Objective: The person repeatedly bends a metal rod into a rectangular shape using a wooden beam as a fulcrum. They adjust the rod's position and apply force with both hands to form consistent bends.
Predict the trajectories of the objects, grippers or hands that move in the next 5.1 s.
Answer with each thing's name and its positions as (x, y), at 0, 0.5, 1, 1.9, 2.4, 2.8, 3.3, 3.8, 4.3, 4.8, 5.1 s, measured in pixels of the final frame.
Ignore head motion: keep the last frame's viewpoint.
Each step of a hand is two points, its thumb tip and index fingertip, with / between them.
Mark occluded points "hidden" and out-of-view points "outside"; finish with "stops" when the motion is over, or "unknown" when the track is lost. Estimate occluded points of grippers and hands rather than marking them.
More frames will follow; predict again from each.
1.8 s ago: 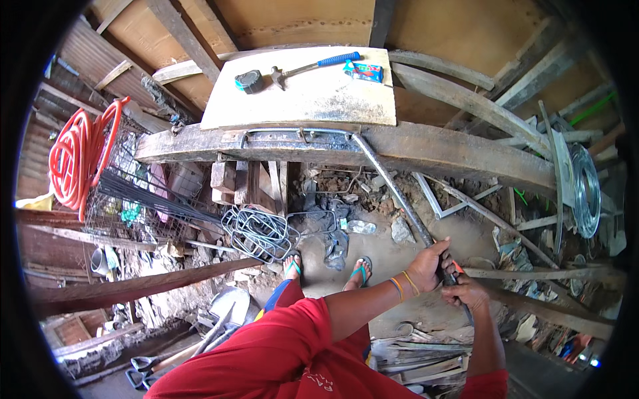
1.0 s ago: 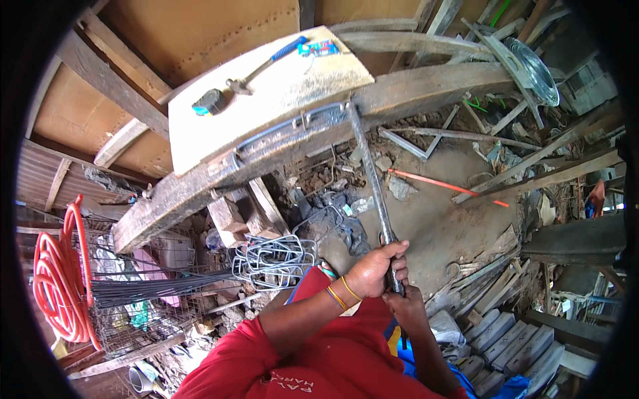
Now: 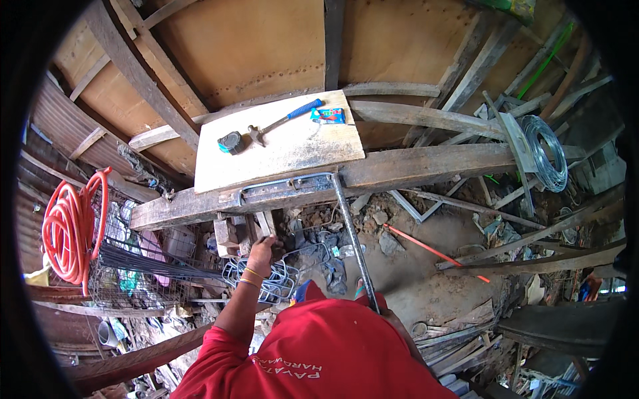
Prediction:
ribbed steel rebar rod: (285, 180) (280, 169) (234, 165) (241, 184) (100, 36) hidden (301, 202) (278, 176) (284, 179) stops
long metal pipe: (355, 242) (351, 235) (345, 219) (409, 132) (483, 8) outside (403, 198) (359, 227) (352, 241) (351, 246) (350, 250)
left hand: (271, 234)/(276, 237) (241, 202)/(233, 198) (217, 211)/(219, 215) (261, 275)/(274, 285) (147, 207)/(175, 218) (93, 186)/(125, 196) (279, 246)/(280, 259) (240, 196)/(244, 190) (244, 201)/(240, 201) (249, 201)/(248, 204) (303, 240)/(300, 234)
right hand: (366, 307)/(363, 311) (352, 321)/(361, 331) (402, 338)/(417, 338) (470, 128)/(472, 114) (553, 55)/(557, 53) unknown

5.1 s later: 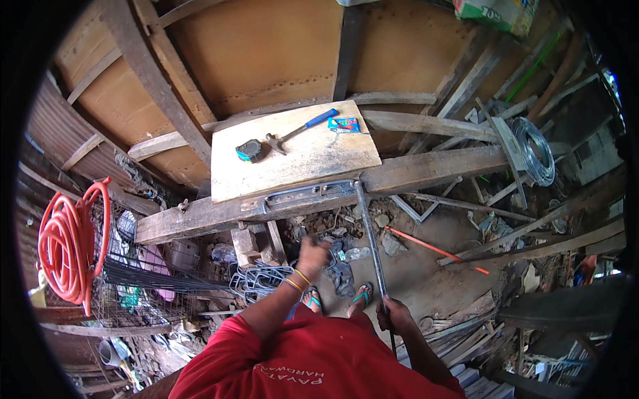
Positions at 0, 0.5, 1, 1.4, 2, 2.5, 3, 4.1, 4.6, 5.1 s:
ribbed steel rebar rod: (307, 186) (307, 187) (308, 187) (301, 187) (266, 178) (292, 217) (314, 222) stops
long metal pipe: (374, 249) (368, 243) (364, 242) (364, 243) (365, 214) (380, 183) (414, 167) (410, 181) stops
left hand: (329, 243)/(323, 239) (374, 260)/(375, 278) (371, 259)/(372, 278) (279, 220)/(267, 218) (251, 217)/(252, 222) (293, 263)/(308, 269) (325, 258)/(337, 266) (320, 253)/(330, 266) stops
right hand: (386, 295)/(379, 309) (377, 302)/(370, 316) (371, 303)/(365, 315) (364, 305)/(361, 312) (418, 291)/(428, 287) (447, 201)/(453, 192) (458, 160)/(460, 148) (452, 178)/(456, 170) stops

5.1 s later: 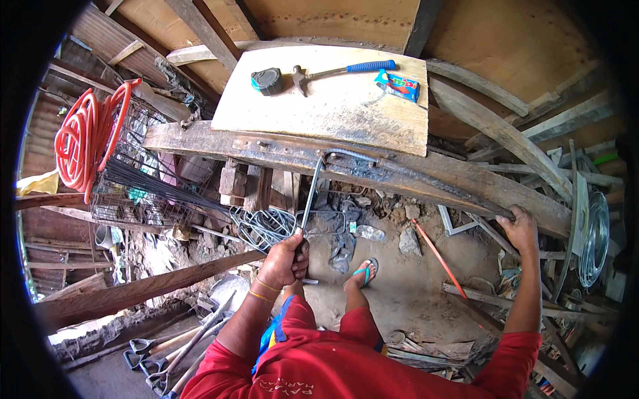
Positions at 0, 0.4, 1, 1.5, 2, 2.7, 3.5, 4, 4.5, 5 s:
ribbed steel rebar rod: (313, 188) (312, 187) (311, 194) (315, 189) (314, 190) (312, 198) (313, 207) (316, 190) (209, 181) (273, 182)
long metal pipe: (450, 188) (448, 189) (451, 212) (415, 244) (410, 244) (406, 243) (360, 248) (360, 254) (385, 247) (429, 190)
left hand: (299, 231)/(300, 252) (297, 229)/(299, 250) (309, 223)/(305, 244) (306, 224)/(304, 245) (301, 226)/(302, 248) (413, 304)/(424, 307) (350, 304)/(344, 315) (303, 211)/(315, 217) (171, 172)/(228, 167) (226, 165)/(225, 176)
right hand: (501, 219)/(512, 211) (501, 218)/(513, 212) (476, 282)/(494, 277) (424, 313)/(435, 319) (418, 321)/(421, 329) (417, 318)/(415, 326) (326, 318)/(331, 311) (331, 321)/(331, 327) (348, 350)/(359, 354) (491, 242)/(508, 231)

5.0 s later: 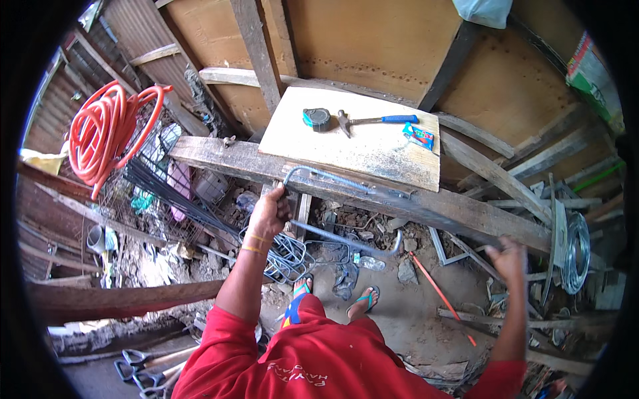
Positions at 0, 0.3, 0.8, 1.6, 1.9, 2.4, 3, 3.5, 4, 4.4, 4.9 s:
ribbed steel rebar rod: (324, 204) (339, 197) (339, 202) (341, 204) (342, 200) (353, 188) (347, 197) (346, 198) (348, 200) (352, 201) (350, 205)
long metal pipe: (441, 216) (467, 211) (457, 215) (449, 215) (449, 213) (445, 243) (436, 253) (432, 250) (430, 252) (433, 256) (398, 267)
left hand: (282, 185)/(282, 194) (294, 183)/(296, 188) (292, 185)/(294, 190) (292, 184)/(295, 190) (293, 182)/(295, 187) (301, 174)/(300, 179) (295, 181)/(299, 185) (293, 182)/(300, 185) (299, 206)/(309, 212) (456, 274)/(457, 283) (407, 295)/(397, 301)
right hand: (488, 251)/(500, 242) (505, 231)/(512, 220) (491, 231)/(498, 226) (487, 229)/(495, 227) (494, 219)/(496, 224) (469, 285)/(471, 295) (455, 303)/(459, 308) (451, 303)/(457, 309) (449, 305)/(454, 309) (449, 312)/(448, 316) (381, 323)/(381, 323)

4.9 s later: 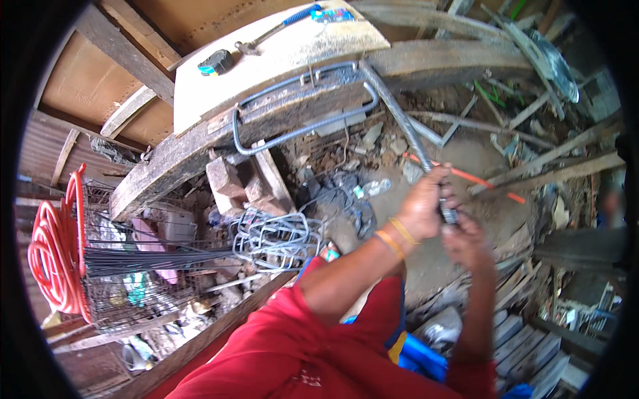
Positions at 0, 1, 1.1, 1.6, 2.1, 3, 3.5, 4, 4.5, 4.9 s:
ribbed steel rebar rod: (303, 107) (306, 120) (304, 118) (304, 87) (342, 142) (358, 138) (348, 145) stops
long metal pipe: (411, 138) (426, 126) (441, 110) (425, 134) (438, 74) (461, 71) (427, 123) (415, 112) (417, 99) (450, 100)
left hand: (447, 163)/(441, 178) (231, 142)/(239, 144) (227, 137)/(235, 137) (230, 83)/(233, 86) (277, 185)/(308, 184) (344, 172)/(363, 186) (337, 175)/(349, 187) stops
right hand: (443, 219)/(442, 220) (467, 215)/(456, 214) (501, 182)/(479, 177) (467, 220)/(472, 224) (514, 111)/(515, 104) (513, 100)/(516, 98) (494, 155)/(497, 162) (480, 146)/(486, 162) (473, 141)/(480, 160) (504, 142)/(508, 155)

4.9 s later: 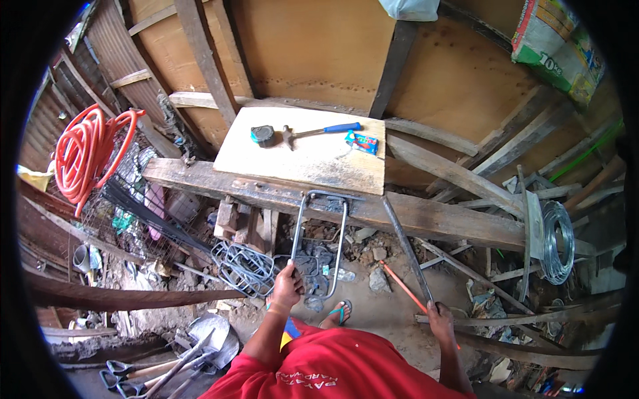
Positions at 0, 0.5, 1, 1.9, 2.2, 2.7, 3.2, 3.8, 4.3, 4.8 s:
ribbed steel rebar rod: (318, 244) (316, 243) (320, 237) (311, 241) (281, 232) (292, 255) (291, 222) (300, 210) stops
long metal pipe: (409, 252) (412, 263) (413, 253) (419, 219) (399, 232) (385, 278) (350, 275) (339, 271) stops
left hand: (289, 261)/(291, 276) (282, 261)/(287, 275) (292, 255)/(299, 265) (288, 254)/(298, 265) (241, 255)/(244, 266) (243, 251)/(242, 265) (240, 202)/(247, 198) (251, 193)/(251, 185) (247, 192)/(248, 184) (246, 199)/(246, 191)
right hand: (429, 304)/(431, 313) (446, 304)/(452, 310) (444, 291)/(451, 296) (477, 238)/(485, 235) (444, 273)/(451, 274) (421, 325)/(418, 337) (349, 339)/(335, 351) (334, 319)/(321, 328) (330, 334)/(319, 342) (329, 332)/(319, 337)

